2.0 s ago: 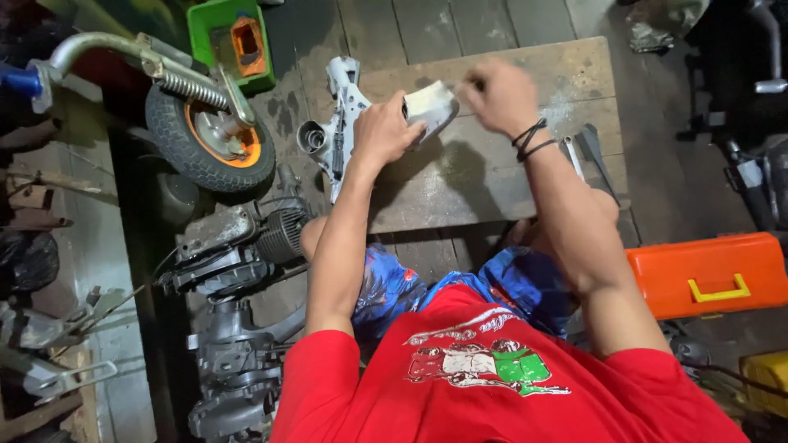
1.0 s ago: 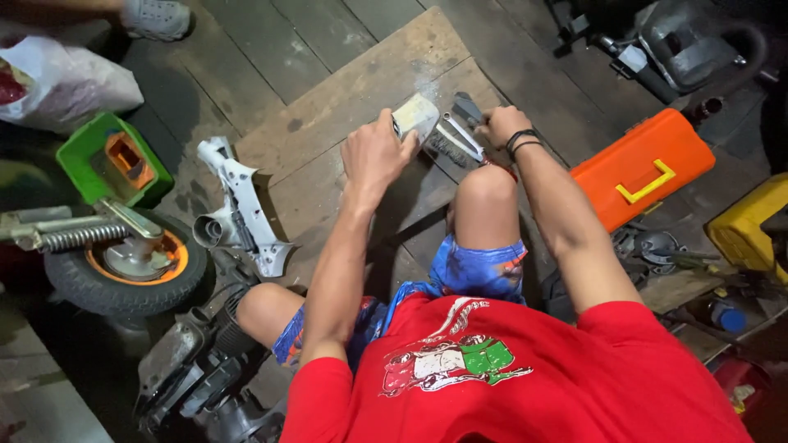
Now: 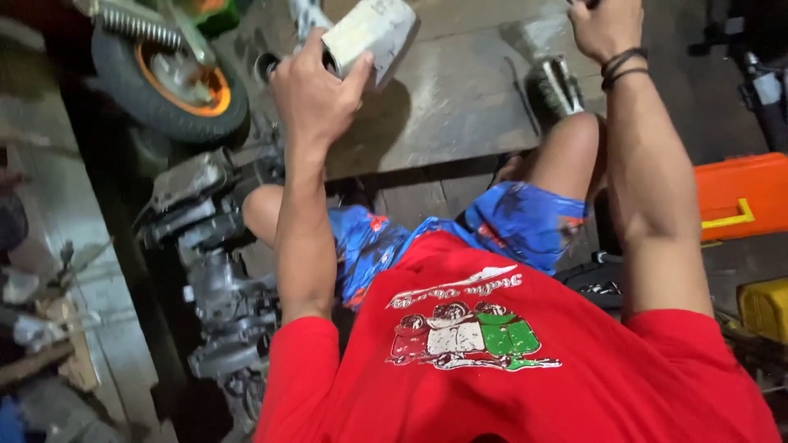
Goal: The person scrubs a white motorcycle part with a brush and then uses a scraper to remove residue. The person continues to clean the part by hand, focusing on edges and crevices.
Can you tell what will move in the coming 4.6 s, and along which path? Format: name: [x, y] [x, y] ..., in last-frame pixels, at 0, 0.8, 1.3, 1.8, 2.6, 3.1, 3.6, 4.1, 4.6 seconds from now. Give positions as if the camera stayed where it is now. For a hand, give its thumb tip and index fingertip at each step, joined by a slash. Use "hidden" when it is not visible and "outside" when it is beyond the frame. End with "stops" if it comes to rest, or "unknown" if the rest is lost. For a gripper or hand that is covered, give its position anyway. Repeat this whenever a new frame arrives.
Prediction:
white motorcycle headset cover: [371, 37] [278, 94] [282, 87] [291, 89] [240, 110] [235, 119] [224, 124] [256, 107] [277, 107]
dark wide-bladed scraper: [581, 4] [393, 140] [379, 137] [372, 170] [396, 85] [396, 77] [393, 71] [393, 70] [367, 79]
left hand: [366, 55]/[331, 43] [270, 101]/[253, 105] [269, 104]/[257, 103] [278, 106]/[267, 103] [230, 128]/[220, 133] [214, 126]/[203, 140] [186, 135]/[179, 138] [229, 125]/[227, 138] [255, 127]/[253, 143]
right hand: [575, 5]/[592, 13] [429, 144]/[430, 137] [427, 144]/[412, 138] [412, 171]/[408, 164] [434, 95]/[435, 96] [423, 100]/[427, 94] [417, 93]/[422, 87] [421, 93]/[423, 93] [394, 100]/[398, 101]

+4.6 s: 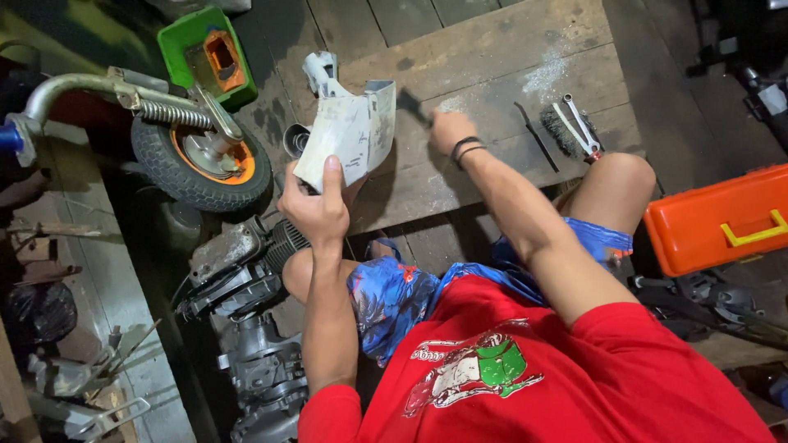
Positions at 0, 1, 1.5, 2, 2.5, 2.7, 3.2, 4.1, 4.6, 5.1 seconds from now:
white motorcycle headset cover: [350, 135] [402, 127] [418, 127] [433, 141] [416, 127] [398, 124] [391, 132] [380, 126] stops
dark wide-bladed scraper: [414, 108] [424, 83] [522, 95] [528, 126] [484, 132] [456, 188] [445, 200] [443, 171] [482, 149] [496, 137]
left hand: [329, 155]/[322, 170] [393, 136]/[378, 151] [407, 137]/[390, 147] [426, 153]/[408, 156] [397, 142]/[387, 142] [380, 143]/[371, 147] [370, 144]/[364, 141] [359, 133]/[348, 129] [361, 137]/[352, 131] [366, 135]/[356, 132]
right hand: [434, 128]/[436, 128] [441, 112]/[444, 108] [537, 130]/[548, 125] [557, 148]/[563, 151] [516, 149]/[524, 150] [487, 192]/[490, 188] [469, 201]/[480, 197] [466, 184]/[474, 183] [505, 157]/[510, 156] [524, 152]/[518, 142]

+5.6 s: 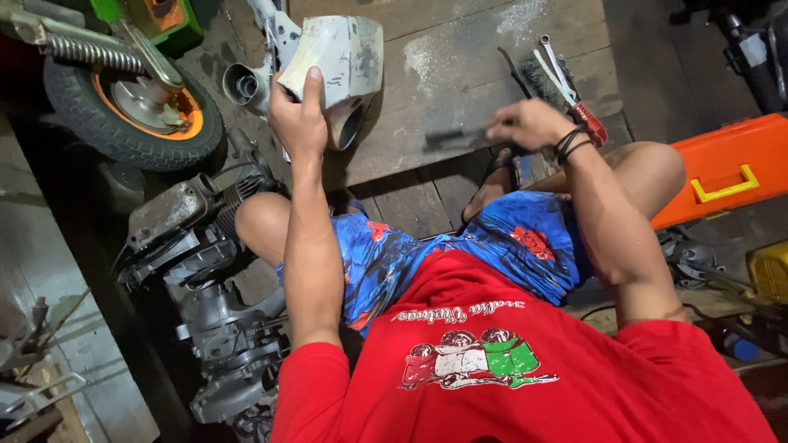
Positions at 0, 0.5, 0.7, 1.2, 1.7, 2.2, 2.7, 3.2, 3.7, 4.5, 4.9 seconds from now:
dark wide-bladed scraper: [454, 135] [473, 112] [473, 123] [493, 69] [464, 87] [498, 55] [477, 60] [459, 72] [447, 76] [437, 70] [399, 101]
right hand: [488, 132]/[485, 130] [509, 111]/[507, 113] [511, 116]/[512, 124] [521, 78]/[526, 76] [497, 96]/[508, 98] [523, 74]/[535, 82] [506, 75]/[514, 84] [484, 92]/[490, 98] [468, 108]/[480, 101] [457, 100]/[463, 99] [425, 126]/[430, 119]

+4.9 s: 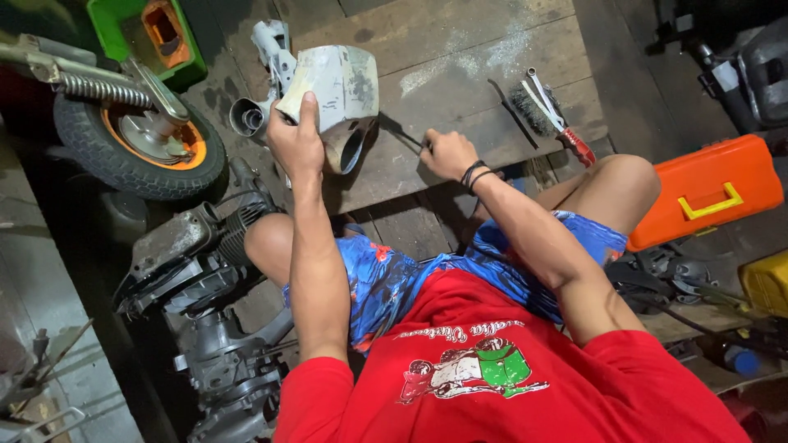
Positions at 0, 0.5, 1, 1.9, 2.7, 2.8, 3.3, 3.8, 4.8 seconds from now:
white motorcycle headset cover: [334, 91] [331, 91] [328, 88] [329, 82] [320, 84] [321, 82] [320, 79] [319, 73] [329, 76]
dark wide-bladed scraper: [399, 129] [396, 122] [394, 112] [411, 66] [399, 65] [461, 49] [417, 45] [393, 47] [409, 83]
left hand: [311, 93]/[302, 106] [306, 93]/[297, 103] [300, 92]/[293, 99] [303, 80]/[293, 92] [291, 85]/[286, 87] [287, 84]/[280, 80] [287, 80]/[281, 78] [287, 70]/[283, 75] [306, 67]/[295, 80]
right hand: [424, 152]/[428, 145] [421, 146]/[423, 137] [420, 134]/[422, 129] [435, 110]/[437, 103] [416, 87]/[424, 94] [482, 84]/[471, 71] [435, 81]/[432, 69] [419, 71]/[415, 63] [441, 112]/[440, 103]

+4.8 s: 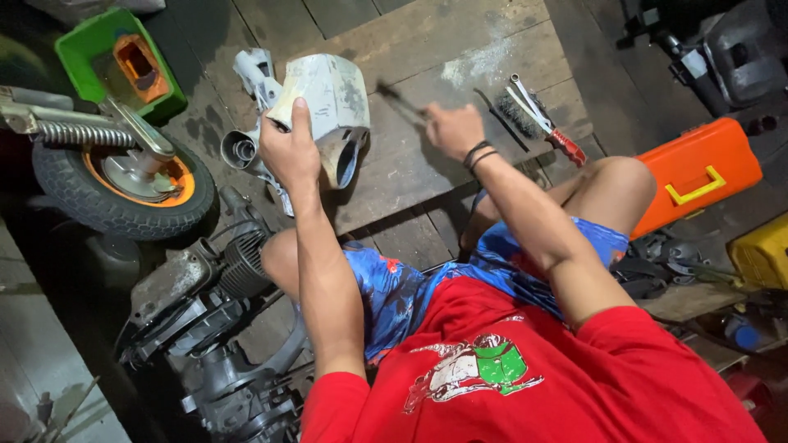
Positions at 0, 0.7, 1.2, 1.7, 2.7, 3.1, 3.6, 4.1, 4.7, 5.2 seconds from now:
dark wide-bladed scraper: [398, 98] [438, 78] [484, 77] [522, 60] [520, 100] [529, 94] [546, 65] [531, 68] [465, 123] [421, 107]
right hand: [432, 124]/[430, 116] [453, 106]/[452, 100] [483, 107]/[480, 102] [493, 99]/[491, 97] [507, 139]/[520, 137] [503, 133]/[520, 134] [530, 95]/[539, 108] [499, 107]/[510, 116] [462, 146]/[469, 143] [433, 134]/[441, 135]

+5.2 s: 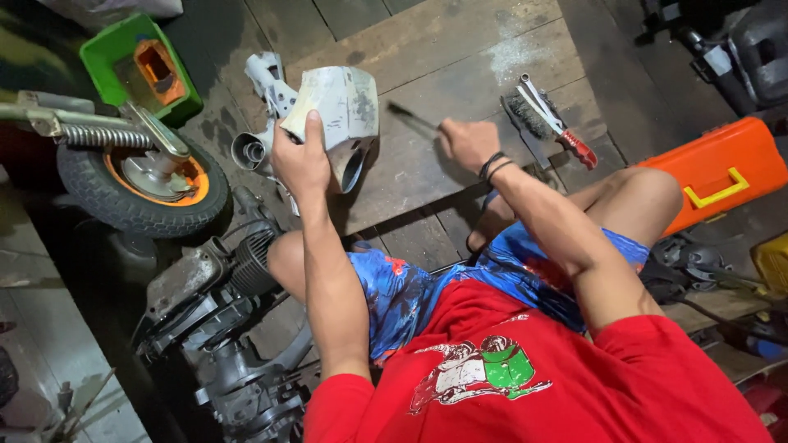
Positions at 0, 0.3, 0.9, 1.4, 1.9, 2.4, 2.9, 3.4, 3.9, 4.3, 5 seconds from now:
white motorcycle headset cover: [335, 112] [333, 111] [332, 107] [340, 106] [351, 109] [351, 112] [356, 105] [371, 88] [375, 82] stops
dark wide-bladed scraper: [411, 116] [430, 58] [371, 90] [439, 94] [477, 108] stops
long dark flat file: [526, 134] [526, 134] [526, 134] [526, 134] [526, 134] [513, 134] [545, 112] outside outside outside outside
left hand: [314, 110]/[301, 119] [311, 108]/[299, 118] [311, 104]/[300, 115] [322, 104]/[308, 111] [336, 109]/[322, 117] [336, 113]/[319, 123] [350, 110]/[318, 116] [365, 76]/[329, 86] [350, 71]/[338, 87] [348, 70]/[337, 86] [384, 87]/[346, 81]
right hand: [439, 136]/[447, 137] [464, 95]/[468, 92] [428, 101]/[434, 95] [483, 99]/[489, 88] [525, 133]/[531, 138] [524, 143]/[533, 145] [545, 72]/[556, 60] [441, 15]/[426, 9] [396, 31]/[393, 35] [392, 31]/[390, 37] [395, 34]/[396, 39]

